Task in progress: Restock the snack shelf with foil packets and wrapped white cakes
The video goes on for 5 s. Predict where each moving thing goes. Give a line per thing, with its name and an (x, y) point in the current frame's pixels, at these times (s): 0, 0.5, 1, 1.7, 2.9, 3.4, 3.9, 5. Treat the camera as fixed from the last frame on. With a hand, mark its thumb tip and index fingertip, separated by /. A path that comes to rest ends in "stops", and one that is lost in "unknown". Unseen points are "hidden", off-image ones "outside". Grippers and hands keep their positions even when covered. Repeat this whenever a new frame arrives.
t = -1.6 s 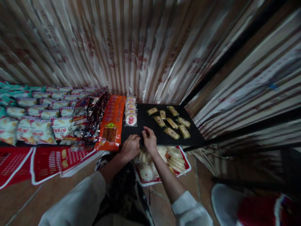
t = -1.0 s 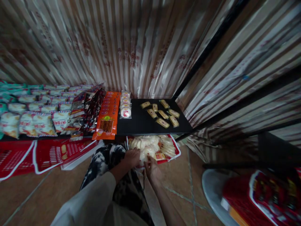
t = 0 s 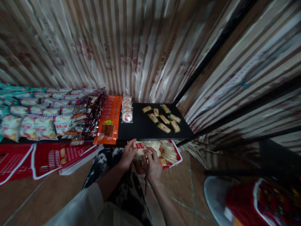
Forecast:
wrapped white cake: (139, 149) (132, 136) (129, 128) (127, 121) stops
wrapped white cake: hidden hidden hidden hidden (149, 159) (149, 167) (154, 156) (132, 135)
left hand: (138, 149)/(137, 140) (130, 142)/(126, 130) (130, 134)/(126, 126) (129, 126)/(124, 121) (145, 166)/(146, 162) (147, 171)/(152, 164) (149, 160)/(149, 154) (125, 135)/(127, 126)
right hand: (144, 155)/(143, 151) (141, 142)/(144, 138) (135, 127)/(135, 123) (132, 121)/(133, 117) (150, 164)/(151, 158) (154, 163)/(155, 159) (157, 160)/(157, 158) (137, 135)/(137, 132)

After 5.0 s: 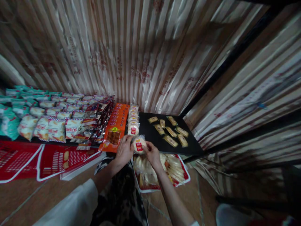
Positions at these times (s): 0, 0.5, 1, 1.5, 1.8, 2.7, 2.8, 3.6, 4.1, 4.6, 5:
wrapped white cake: (139, 145) (135, 134) (134, 134) (134, 133) (133, 132) (132, 132) (132, 131) (130, 133) stops
left hand: (131, 144)/(133, 136) (133, 145)/(136, 138) (133, 143)/(135, 137) (135, 144)/(138, 138) (133, 142)/(137, 136) (132, 142)/(136, 135) (133, 142)/(136, 135) (129, 160)/(133, 161) (116, 215)/(121, 216) outside (142, 221)/(143, 221)
right hand: (143, 145)/(142, 143) (138, 136)/(138, 135) (138, 134)/(139, 133) (142, 116)/(142, 116) (140, 115)/(138, 116) (139, 108)/(136, 108) (138, 108)/(136, 108) (144, 145)/(142, 141) (157, 216)/(152, 203) outside outside

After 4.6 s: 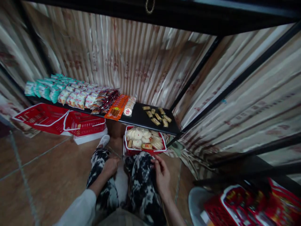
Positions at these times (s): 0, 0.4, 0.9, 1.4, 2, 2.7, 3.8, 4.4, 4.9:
wrapped white cake: hidden hidden hidden hidden (138, 133) (141, 137) (129, 115) stops
left hand: (117, 162)/(118, 165) (126, 158)/(127, 160) (132, 139)/(135, 137) (135, 131)/(137, 128) (138, 133)/(140, 132) (135, 137)/(135, 134) (127, 117)/(126, 112) (126, 115)/(126, 111) (129, 121)/(132, 117)
right hand: (156, 160)/(154, 156) (160, 166)/(159, 163) (161, 159)/(160, 158) (150, 148)/(148, 149) (149, 141)/(146, 144) (145, 137)/(146, 135) (131, 113)/(131, 113) (131, 114)/(132, 112) (138, 121)/(137, 120)

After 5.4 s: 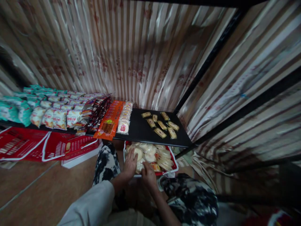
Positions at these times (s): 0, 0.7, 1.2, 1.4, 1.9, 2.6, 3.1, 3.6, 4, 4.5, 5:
wrapped white cake: hidden (140, 169) (145, 167) (148, 165) (148, 161) (155, 149) (151, 136) (143, 108) (139, 106) stops
left hand: (134, 164)/(137, 153) (133, 164)/(138, 156) (142, 167)/(147, 160) (148, 167)/(152, 162) (138, 158)/(142, 156) (153, 152)/(150, 149) (147, 135)/(153, 130) (139, 109)/(141, 105) (140, 113)/(140, 109) (139, 114)/(139, 109) (141, 117)/(141, 114)
right hand: (144, 169)/(142, 162) (144, 174)/(143, 167) (149, 164)/(147, 160) (152, 162)/(147, 159) (153, 160)/(149, 162) (161, 152)/(159, 149) (154, 136)/(152, 134) unknown

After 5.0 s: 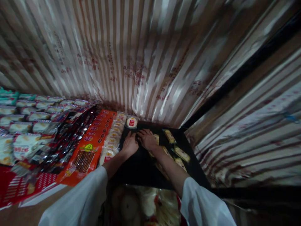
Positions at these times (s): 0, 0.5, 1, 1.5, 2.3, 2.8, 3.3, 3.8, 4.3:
wrapped white cake: hidden hidden hidden (127, 209) (138, 186) (135, 165) (134, 133) (131, 125) (131, 125)
left hand: (134, 141)/(135, 134) (136, 200)/(144, 193) (118, 217)/(120, 201) (121, 222)/(128, 208) (136, 197)/(132, 195) (135, 175)/(131, 176) (134, 151)/(133, 143) (134, 131)/(131, 125) (135, 139)/(135, 133)
right hand: (139, 138)/(137, 133) (145, 156)/(141, 150) (131, 217)/(127, 201) outside/(128, 205) (145, 198)/(146, 189) (139, 178)/(141, 170) (138, 133)/(139, 133) (135, 126)/(136, 124) (137, 127)/(139, 125)

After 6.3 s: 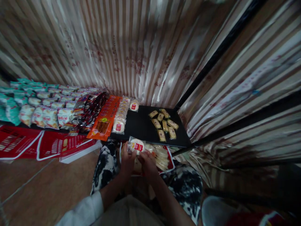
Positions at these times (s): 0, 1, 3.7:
wrapped white cake: (137, 147) (137, 112) (133, 109)
left hand: (133, 150)/(128, 142) (136, 116)/(135, 113) (130, 159)/(131, 157)
right hand: (140, 152)/(139, 150) (139, 113)/(139, 113) unknown

